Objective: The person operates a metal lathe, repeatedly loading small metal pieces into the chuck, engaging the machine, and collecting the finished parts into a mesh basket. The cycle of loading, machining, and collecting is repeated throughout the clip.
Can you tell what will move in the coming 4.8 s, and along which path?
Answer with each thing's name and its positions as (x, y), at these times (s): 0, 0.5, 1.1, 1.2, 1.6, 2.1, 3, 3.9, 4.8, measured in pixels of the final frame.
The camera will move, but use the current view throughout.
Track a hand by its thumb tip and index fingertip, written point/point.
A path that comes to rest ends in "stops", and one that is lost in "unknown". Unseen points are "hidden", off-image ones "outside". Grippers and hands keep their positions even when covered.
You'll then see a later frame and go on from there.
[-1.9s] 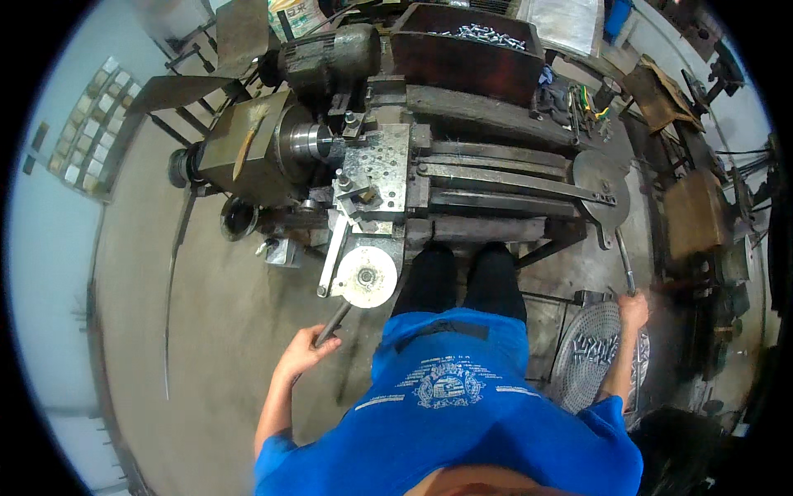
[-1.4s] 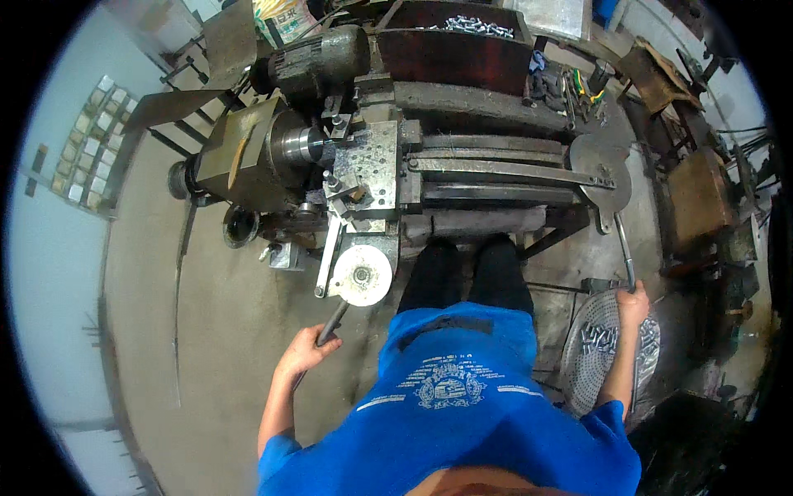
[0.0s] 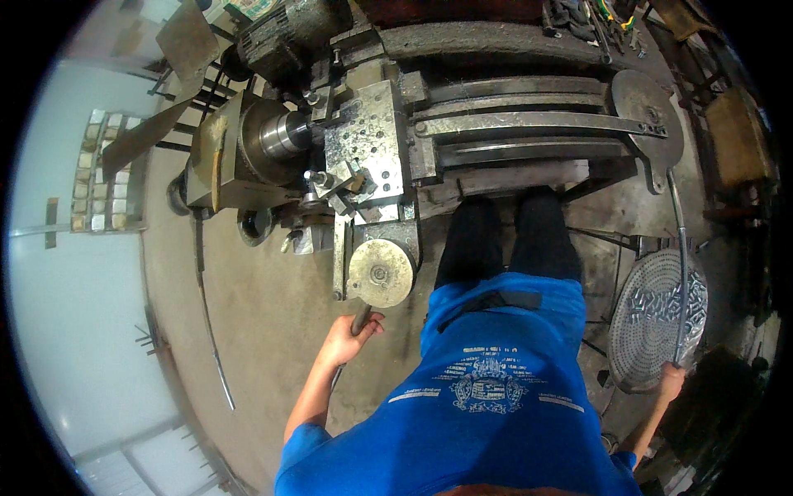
short steel lever with pale disc: (356, 329) (355, 329) (355, 328) (356, 328) (355, 328) (356, 327) (356, 325) (349, 336) (338, 351)
long steel lever with dark disc: (684, 263) (682, 264) (680, 266) (680, 266) (679, 267) (677, 269) (671, 273) (711, 205) (723, 181)
left hand: (375, 326)/(379, 320) (375, 325)/(380, 320) (376, 324)/(380, 320) (376, 324)/(380, 320) (378, 324)/(381, 322) (378, 325)/(382, 322) (378, 326)/(382, 320) (367, 338)/(364, 333) (306, 228)/(303, 236)
right hand: (669, 364)/(674, 370) (664, 368)/(671, 372) (659, 373)/(667, 374) (657, 374)/(665, 375) (653, 375)/(661, 378) (651, 377)/(657, 381) (638, 380)/(645, 385) (711, 213)/(718, 206) (654, 219)/(656, 209)

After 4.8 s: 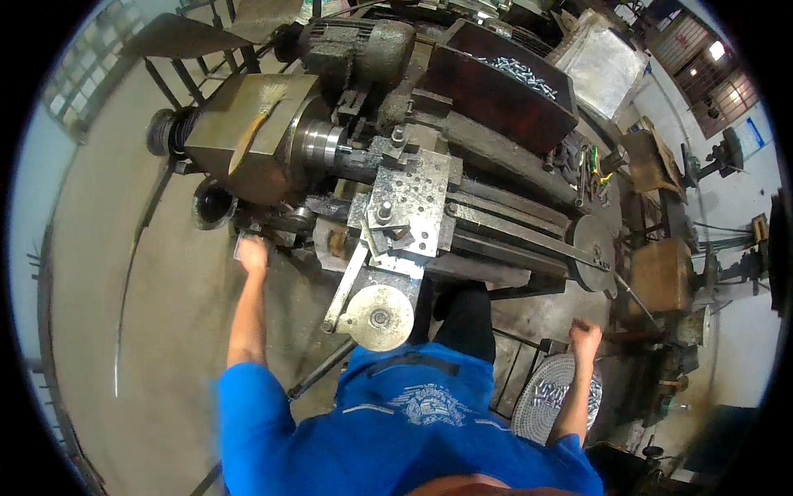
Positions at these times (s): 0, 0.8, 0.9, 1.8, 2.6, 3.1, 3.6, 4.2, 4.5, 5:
long thin collet lever: (133, 254) (133, 269) (146, 271) (164, 289) stops
wooden-handled brush: (252, 131) (252, 131) (252, 131) (252, 131) (252, 131) (252, 131) (252, 131) (262, 121) (355, 164) (349, 180)
small metal piece: (343, 149) (346, 135) (345, 133) (393, 183) (435, 213) (432, 193) (439, 197) (456, 201) hidden hidden
left hand: (258, 234)/(250, 240) (123, 294)/(126, 300) (138, 297)/(144, 313) (307, 242)/(293, 195) (425, 210)/(413, 173) (437, 252)/(447, 229) (362, 190)/(355, 159) (260, 150)/(249, 133) (332, 173)/(332, 174) (338, 186)/(327, 193)
right hand: (576, 327)/(579, 320) (361, 157)/(352, 150) (360, 156)/(351, 149) (427, 249)/(392, 214) (495, 283)/(455, 248) (466, 242)/(450, 212) (471, 247)/(455, 224) (473, 238)/(466, 206) (502, 278)/(497, 252) (512, 289)/(509, 265)

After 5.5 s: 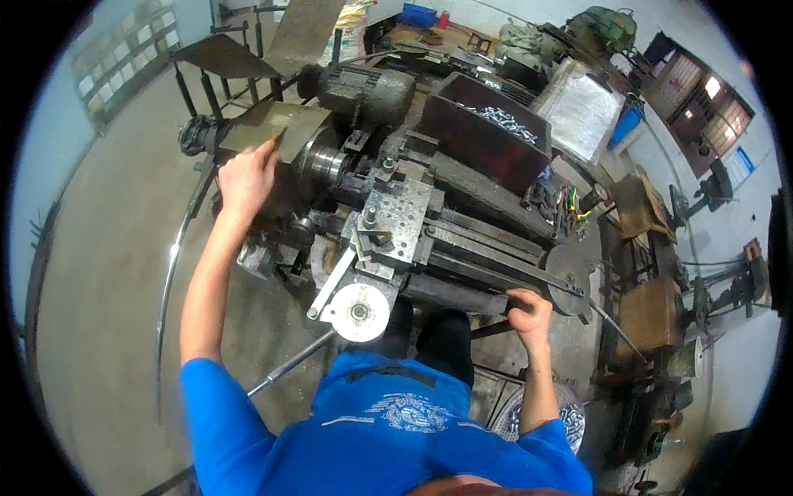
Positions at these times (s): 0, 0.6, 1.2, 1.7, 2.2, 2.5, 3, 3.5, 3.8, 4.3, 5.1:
long thin collet lever: (170, 267) (170, 267) (170, 267) (170, 267) (170, 267) (170, 267) (170, 272) (145, 242) (147, 227) (154, 235) (154, 235)
small metal piece: hidden hidden hidden (472, 286) (384, 240) (357, 167) (348, 170) (355, 170) (349, 169) (349, 169) hidden
left hand: (276, 153)/(271, 142) (239, 138)/(239, 122) (203, 170)/(201, 159) (440, 280)/(439, 283) (375, 233)/(365, 254) (191, 233)/(194, 222) (168, 319)/(162, 316) (111, 289)/(111, 279) (123, 270)/(121, 256) (234, 255)/(232, 249) (280, 359)/(279, 346)
right hand: (513, 312)/(512, 293) (561, 391)/(566, 384) (509, 403)/(513, 403) (485, 330)/(466, 297) (407, 271)/(393, 251) (371, 185)/(366, 175) (361, 186)/(352, 178) (367, 191)/(357, 182) (399, 189)/(386, 167) (558, 319)/(558, 300) (610, 341)/(616, 335)

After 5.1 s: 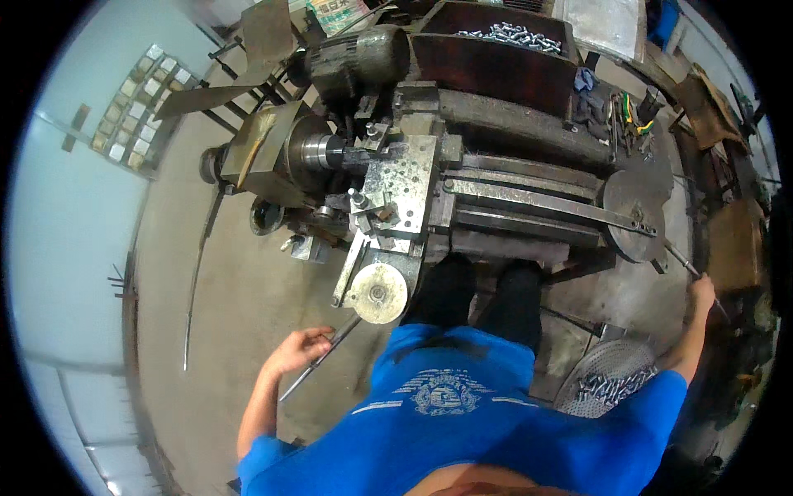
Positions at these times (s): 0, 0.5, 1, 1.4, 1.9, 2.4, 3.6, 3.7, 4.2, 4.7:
short steel lever with pale disc: (325, 350) (334, 354) (334, 350) (333, 353) (336, 348) stops
long steel lever with dark disc: (696, 275) (665, 323) (650, 333) (649, 342) (651, 347) stops
left hand: (327, 354)/(329, 340) (345, 360)/(341, 352) (345, 359)/(340, 351) (346, 358)/(343, 348) (350, 356)/(356, 347) (350, 358)/(356, 349) (353, 354)/(357, 347) stops
right hand: (694, 279)/(700, 270) (661, 335)/(669, 334) (641, 351)/(650, 347) (641, 365)/(650, 358) (627, 431)/(633, 435) (624, 436)/(631, 441) (617, 440)/(623, 445) stops

